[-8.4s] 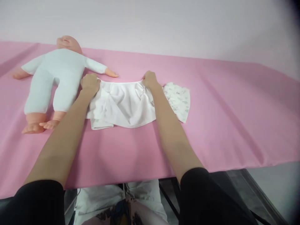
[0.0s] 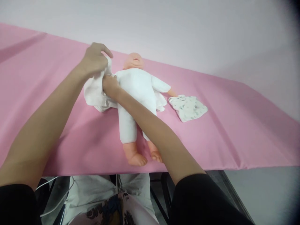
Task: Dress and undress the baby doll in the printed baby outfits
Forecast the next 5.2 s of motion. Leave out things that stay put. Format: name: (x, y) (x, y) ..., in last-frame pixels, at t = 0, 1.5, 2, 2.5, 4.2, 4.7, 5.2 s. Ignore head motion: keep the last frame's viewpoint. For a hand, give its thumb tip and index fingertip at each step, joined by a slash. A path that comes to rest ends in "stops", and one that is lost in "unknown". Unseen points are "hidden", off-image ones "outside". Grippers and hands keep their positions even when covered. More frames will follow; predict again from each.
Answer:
baby doll in white bodysuit: (137, 91) (137, 93) (135, 90) (135, 90) (124, 94) (125, 96) (127, 101)
white printed baby top: (98, 91) hidden (111, 95) (111, 96) (94, 82) (92, 79) (100, 79)
right hand: (106, 81)/(102, 81) (141, 71)/(147, 72) (138, 72)/(147, 68) (137, 71)/(146, 69) (128, 72)/(135, 69) (143, 77)/(142, 77) (153, 75)/(148, 74)

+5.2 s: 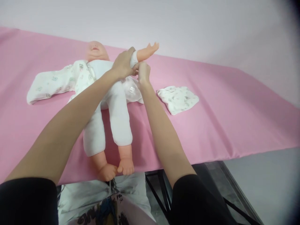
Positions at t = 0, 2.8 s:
baby doll in white bodysuit: (112, 99) (104, 85)
white printed baby top: (79, 78) (80, 87)
left hand: (137, 72)/(139, 56) (134, 70)/(144, 66)
right hand: (137, 68)/(132, 68) (151, 63)/(151, 55)

